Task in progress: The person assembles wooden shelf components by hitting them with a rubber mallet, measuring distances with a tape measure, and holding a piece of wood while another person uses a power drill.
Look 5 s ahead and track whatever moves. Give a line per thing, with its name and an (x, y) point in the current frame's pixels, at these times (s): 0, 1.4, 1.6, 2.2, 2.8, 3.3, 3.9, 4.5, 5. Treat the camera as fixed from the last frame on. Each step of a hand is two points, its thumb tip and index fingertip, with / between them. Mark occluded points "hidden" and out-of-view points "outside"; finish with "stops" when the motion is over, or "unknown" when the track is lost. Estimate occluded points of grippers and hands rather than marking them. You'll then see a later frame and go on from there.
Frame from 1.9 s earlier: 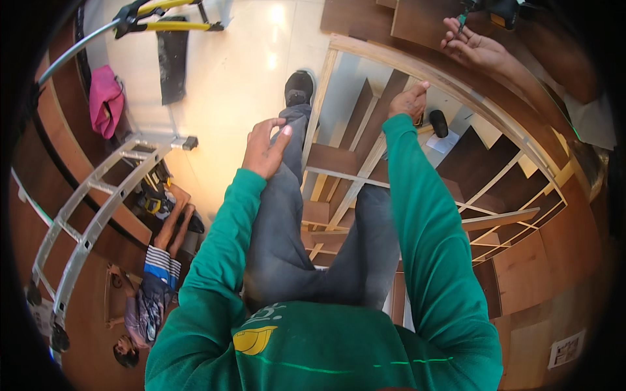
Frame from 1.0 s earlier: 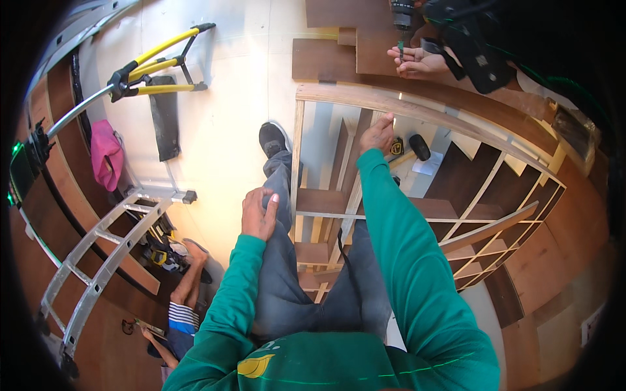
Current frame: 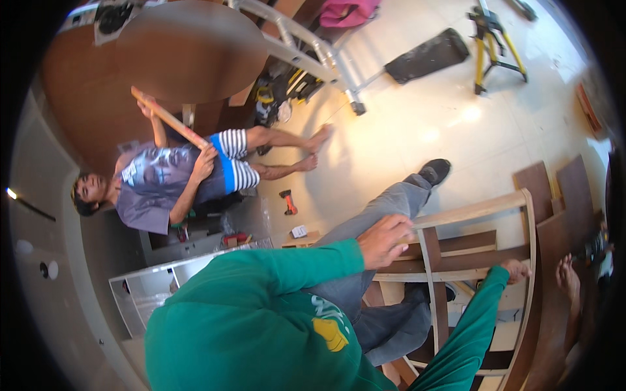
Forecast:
orange and black cordless drill: (289, 202) (289, 202) (284, 208) (303, 203) (316, 184) (446, 209) (495, 149) (531, 119) (555, 138)
left hand: (403, 248)/(407, 239) (299, 213)/(294, 214) (295, 210)/(297, 209) (306, 204)/(304, 204) (313, 190)/(314, 182) (446, 210)/(449, 185) (498, 129)/(494, 129) (531, 126)/(531, 110) (557, 135)/(556, 131)
right hand: (525, 265)/(522, 269) (329, 256)/(342, 248) (318, 245)/(331, 240) (308, 250)/(322, 252) (332, 275)/(348, 276) (382, 325)/(392, 321) (344, 361)/(338, 370) (423, 358)/(421, 359) (492, 286)/(487, 289)

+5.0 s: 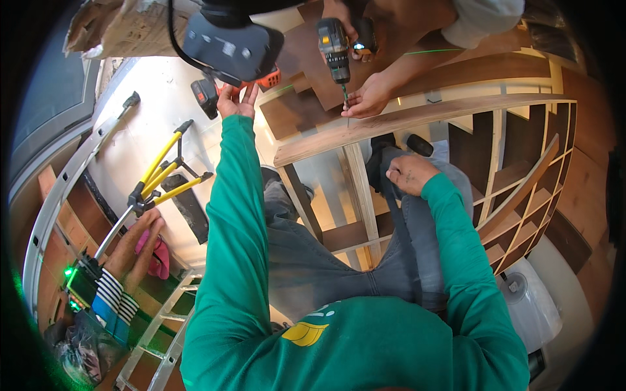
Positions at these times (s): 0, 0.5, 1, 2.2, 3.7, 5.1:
orange and black cordless drill: (231, 90) (252, 66) (259, 67) (267, 77) stops
left hand: (229, 85)/(229, 80) (243, 71)/(243, 65) (254, 68)/(262, 64) (320, 128)/(338, 116) (327, 122)/(334, 118) (337, 121)/(341, 122)
right hand: (388, 176)/(394, 176) (379, 159)/(380, 151) (387, 158)/(385, 151) (379, 114)/(359, 114) (365, 108)/(360, 109) (365, 107)/(359, 107)

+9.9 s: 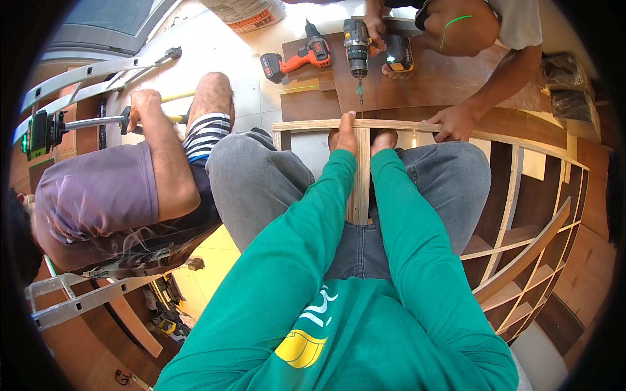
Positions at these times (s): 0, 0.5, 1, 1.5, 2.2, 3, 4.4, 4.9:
left hand: (352, 112)/(354, 125) (352, 112)/(355, 125) (353, 112)/(355, 124) (350, 113)/(353, 124) (353, 112)/(355, 124) (349, 114)/(351, 125) (341, 111)/(333, 129) (270, 160)/(263, 152)
right hand: (389, 120)/(379, 116) (391, 120)/(381, 116) (392, 121)/(383, 117) (390, 120)/(380, 115) (392, 120)/(382, 116) (390, 124)/(378, 119) (487, 169)/(470, 163) (397, 181)/(400, 178)

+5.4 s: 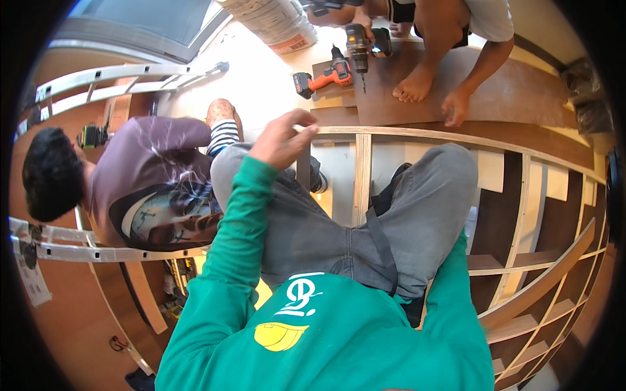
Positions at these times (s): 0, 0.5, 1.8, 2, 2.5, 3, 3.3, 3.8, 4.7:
black and yellow tape measure: hidden (404, 156) (405, 139) (403, 137) (400, 137) (396, 137) (393, 139) (391, 139) (398, 139)
left hand: (310, 132)/(308, 126) (384, 153)/(390, 152) (301, 123)/(302, 121) (299, 128)/(296, 125) (302, 136)/(293, 126) (301, 140)/(293, 129) (301, 142)/(293, 130) (300, 138)/(301, 132) (303, 134)/(307, 129)
right hand: (452, 199)/(454, 195) (388, 162)/(399, 113) (402, 138)/(407, 137) (399, 137)/(405, 136) (398, 138)/(405, 135) (393, 140)/(400, 133) (388, 142)/(396, 137) (387, 140)/(391, 138) (393, 138)/(399, 138)

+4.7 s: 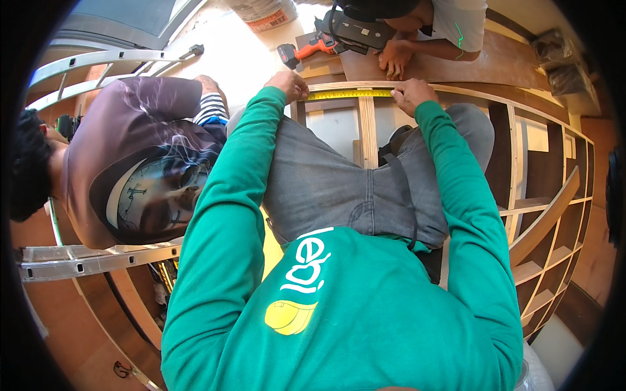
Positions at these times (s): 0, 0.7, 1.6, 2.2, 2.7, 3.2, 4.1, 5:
black and yellow tape measure: (398, 94) (396, 94) (397, 93) (395, 94) (394, 93) (438, 108) (446, 105) (459, 97)
left hand: (302, 96)/(305, 91) (300, 98)/(299, 94) (299, 100)/(299, 93) (296, 101)/(298, 94) (296, 99)/(297, 95) (273, 80)/(267, 76) (247, 194)/(252, 186) (306, 264)/(300, 275)
right hand: (394, 93)/(399, 94) (393, 95)/(398, 94) (393, 94)/(400, 93) (392, 93)/(398, 93) (392, 93)/(398, 92) (425, 112)/(426, 103) (431, 110)/(432, 89) (447, 105)/(443, 93)

